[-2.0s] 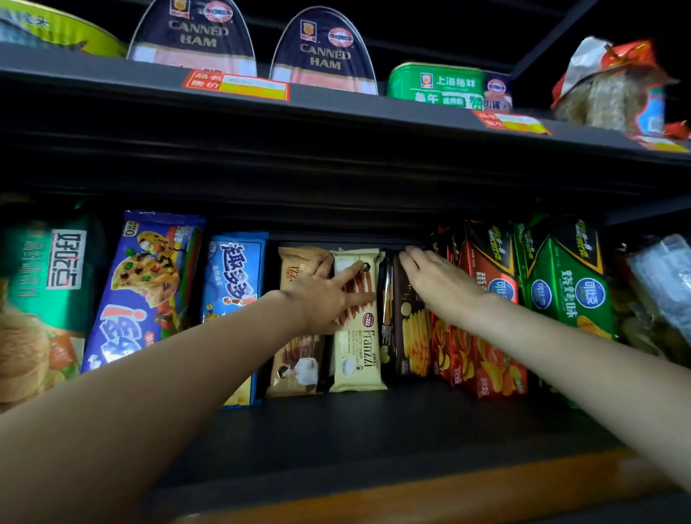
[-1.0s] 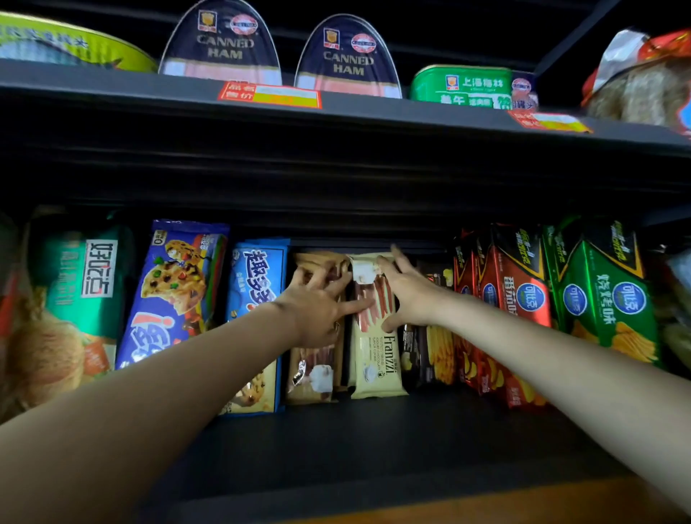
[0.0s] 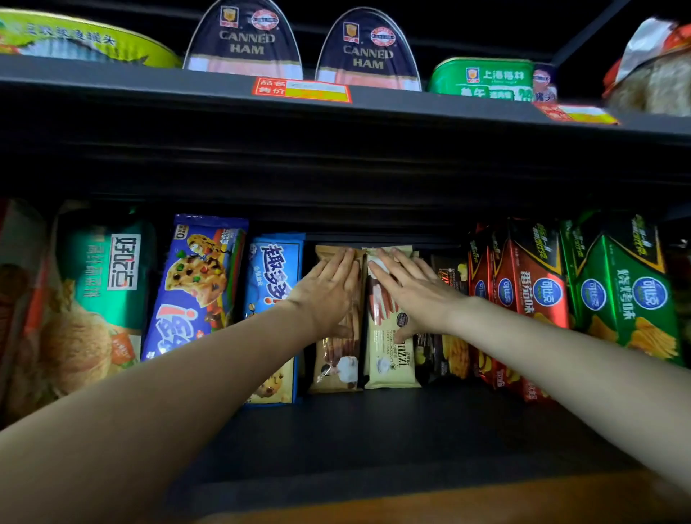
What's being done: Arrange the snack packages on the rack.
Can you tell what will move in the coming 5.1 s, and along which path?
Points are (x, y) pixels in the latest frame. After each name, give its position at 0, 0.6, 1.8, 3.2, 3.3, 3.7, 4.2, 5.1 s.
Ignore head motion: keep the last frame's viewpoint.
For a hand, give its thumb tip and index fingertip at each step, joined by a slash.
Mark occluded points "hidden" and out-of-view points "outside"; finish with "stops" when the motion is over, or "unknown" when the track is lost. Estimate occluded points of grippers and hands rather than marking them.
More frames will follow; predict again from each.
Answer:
purple chocolate chip cookie pack: (192, 303) (192, 303) (185, 319) (185, 316) (184, 316) (172, 314) stops
left hand: (355, 325)/(357, 252) (327, 319)/(325, 240) (232, 316)/(235, 249) (191, 341)/(206, 246) (178, 337)/(192, 251) (55, 361)/(99, 337) outside unknown
right hand: (390, 338)/(370, 254) (362, 342)/(348, 256) (270, 343)/(278, 247) (265, 345)/(260, 255) (258, 340)/(253, 253) (186, 353)/(185, 254) (23, 381)/(75, 267) outside

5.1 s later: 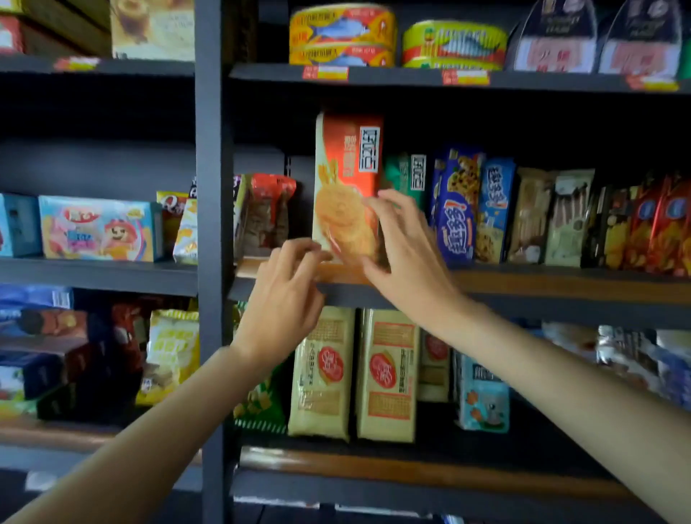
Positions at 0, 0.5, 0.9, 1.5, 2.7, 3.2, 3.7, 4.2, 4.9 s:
left hand: (312, 287)/(323, 259) (288, 440)/(297, 380) (300, 403)/(302, 356) (250, 417)/(263, 383) (160, 387)/(156, 319) (130, 374)/(134, 331) (210, 400)/(224, 367) (248, 422)/(243, 406) (318, 426)/(336, 361)
right hand: (360, 255)/(364, 196) (335, 417)/(327, 348) (338, 401)/(334, 352) (319, 401)/(318, 342) (168, 383)/(175, 325) (137, 363)/(129, 342) (254, 413)/(254, 348) (286, 396)/(283, 339) (365, 389)/(412, 338)

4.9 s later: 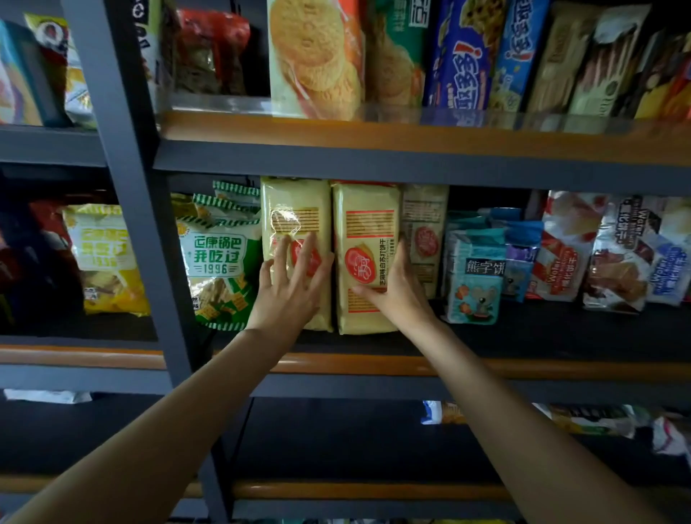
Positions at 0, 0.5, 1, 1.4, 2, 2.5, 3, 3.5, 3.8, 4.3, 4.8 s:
left hand: (298, 324)/(315, 257) (356, 324)/(373, 246) (390, 324)/(387, 249) (387, 322)/(389, 250) (456, 311)/(462, 244) (463, 310)/(461, 243) (455, 317)/(485, 241) (474, 316)/(501, 237) (543, 268)/(548, 231) (532, 271)/(543, 232) (574, 253)/(595, 222)
right hand: (348, 286)/(402, 229) (406, 293)/(424, 238) (429, 274)/(433, 208) (391, 278)/(391, 221) (479, 300)/(490, 230) (472, 297)/(473, 237) (518, 263)/(501, 211) (515, 257)/(527, 202) (574, 268)/(602, 215) (598, 266)/(596, 225) (632, 268)/(646, 214)

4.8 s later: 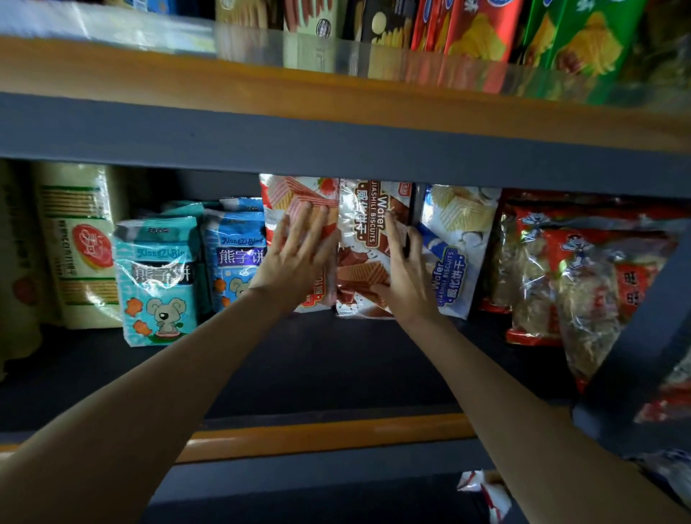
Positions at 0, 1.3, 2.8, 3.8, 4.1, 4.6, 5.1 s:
left hand: (317, 257)/(340, 216) (374, 301)/(399, 253) (369, 307)/(378, 263) outside outside (7, 471)/(0, 427) (40, 472)/(48, 420)
right hand: (368, 278)/(392, 206) (415, 274)/(477, 227) (422, 272)/(469, 230) outside/(32, 500) (18, 467)/outside (75, 439)/(62, 401) (130, 412)/(124, 395)

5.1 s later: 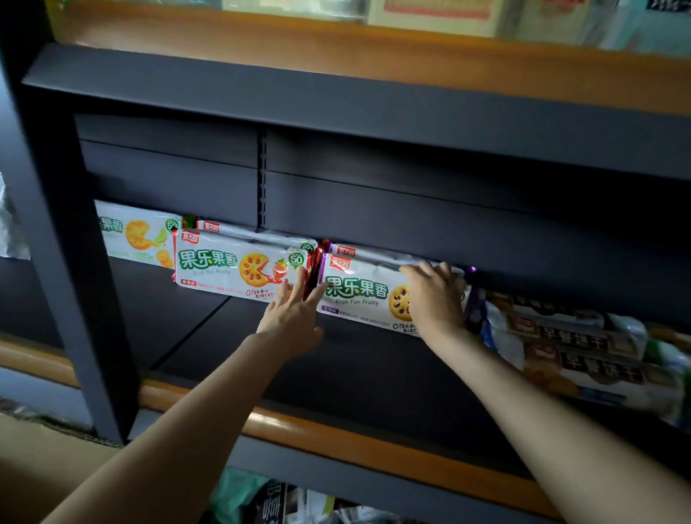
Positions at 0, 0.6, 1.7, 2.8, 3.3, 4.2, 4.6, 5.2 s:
left hand: (317, 325)/(326, 275) (479, 364)/(476, 319) (572, 377)/(576, 325) outside outside outside outside outside
right hand: (417, 284)/(403, 267) (579, 376)/(569, 325) (601, 377)/(608, 326) outside outside outside outside outside

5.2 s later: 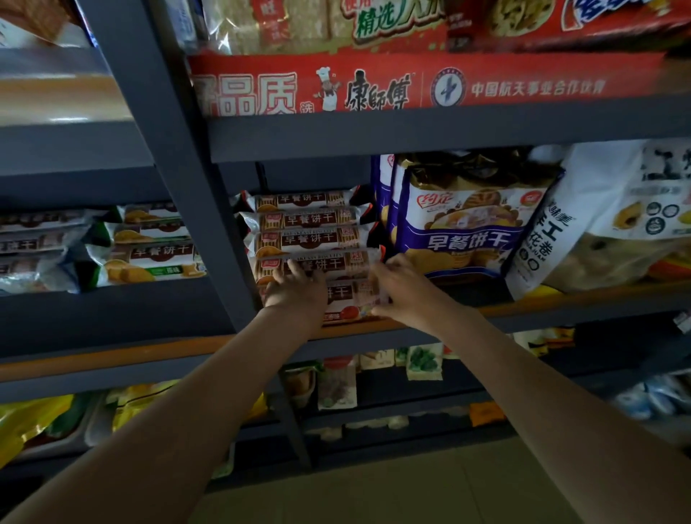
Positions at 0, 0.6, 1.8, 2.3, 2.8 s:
left hand: (311, 309)/(312, 265) (308, 307)/(325, 256) outside outside outside
right hand: (366, 306)/(364, 274) (358, 305)/(360, 255) outside outside outside

